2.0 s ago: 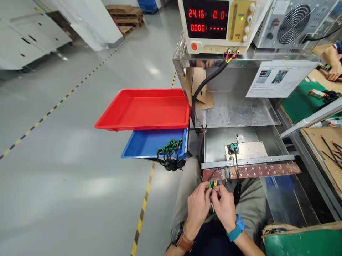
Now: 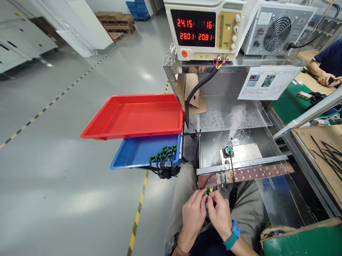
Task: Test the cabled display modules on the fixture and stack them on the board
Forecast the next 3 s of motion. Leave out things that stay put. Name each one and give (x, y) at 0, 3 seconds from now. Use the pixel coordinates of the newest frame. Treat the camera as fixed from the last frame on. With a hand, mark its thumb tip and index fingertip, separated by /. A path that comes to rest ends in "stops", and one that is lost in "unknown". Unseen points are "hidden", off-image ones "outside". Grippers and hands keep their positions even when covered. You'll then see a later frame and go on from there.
green round module with black cable and box: (228, 151) outside
right hand: (210, 197)/(207, 201) outside

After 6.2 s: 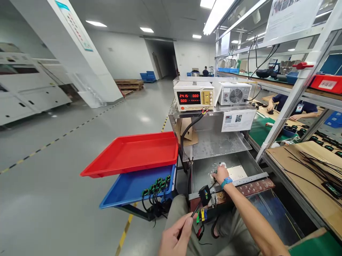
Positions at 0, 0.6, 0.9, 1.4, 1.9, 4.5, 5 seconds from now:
green round module with black cable and box: (206, 193) (215, 175) (217, 175) (218, 175) (219, 176) (219, 173) outside
left hand: (194, 218)/(197, 218) (233, 230)/(225, 241) (242, 244)/(237, 254) (204, 201)/(205, 209) (198, 216)/(199, 223) (178, 165)/(171, 177) unknown
right hand: (214, 174)/(219, 170) (214, 178)/(218, 173) (208, 191)/(207, 203) (207, 210)/(208, 220) (202, 218)/(204, 226) (222, 168)/(222, 167) unknown

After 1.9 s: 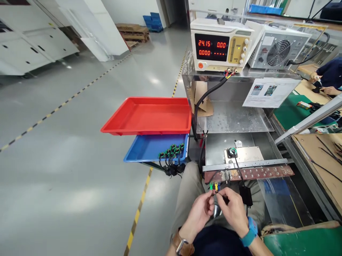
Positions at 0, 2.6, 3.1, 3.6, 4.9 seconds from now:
green round module with black cable and box: (232, 153) (237, 154) outside hidden hidden
left hand: (213, 191)/(213, 196) (201, 146)/(191, 157) unknown
right hand: (218, 194)/(219, 200) (240, 149)/(240, 147) unknown

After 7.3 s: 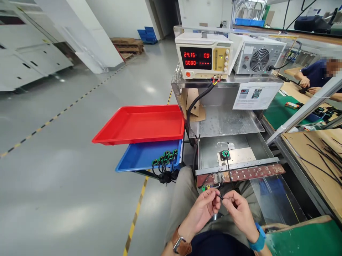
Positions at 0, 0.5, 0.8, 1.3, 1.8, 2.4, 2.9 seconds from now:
left hand: (216, 193)/(218, 195) (208, 198)/(209, 197) (205, 194)/(206, 200) (205, 193)/(206, 199) (201, 193)/(203, 189) stops
right hand: (224, 199)/(223, 204) (214, 199)/(213, 206) (209, 201)/(210, 208) (207, 202)/(206, 205) (212, 196)/(210, 199) (212, 194)/(208, 194) (211, 193)/(207, 193)

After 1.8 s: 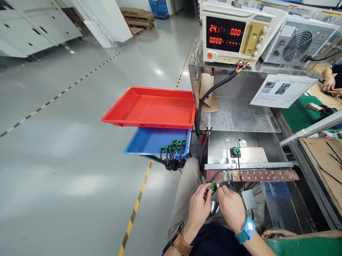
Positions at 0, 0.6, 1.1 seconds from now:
right hand: (222, 194)/(220, 197) (221, 192)/(218, 191) (220, 191)/(217, 190)

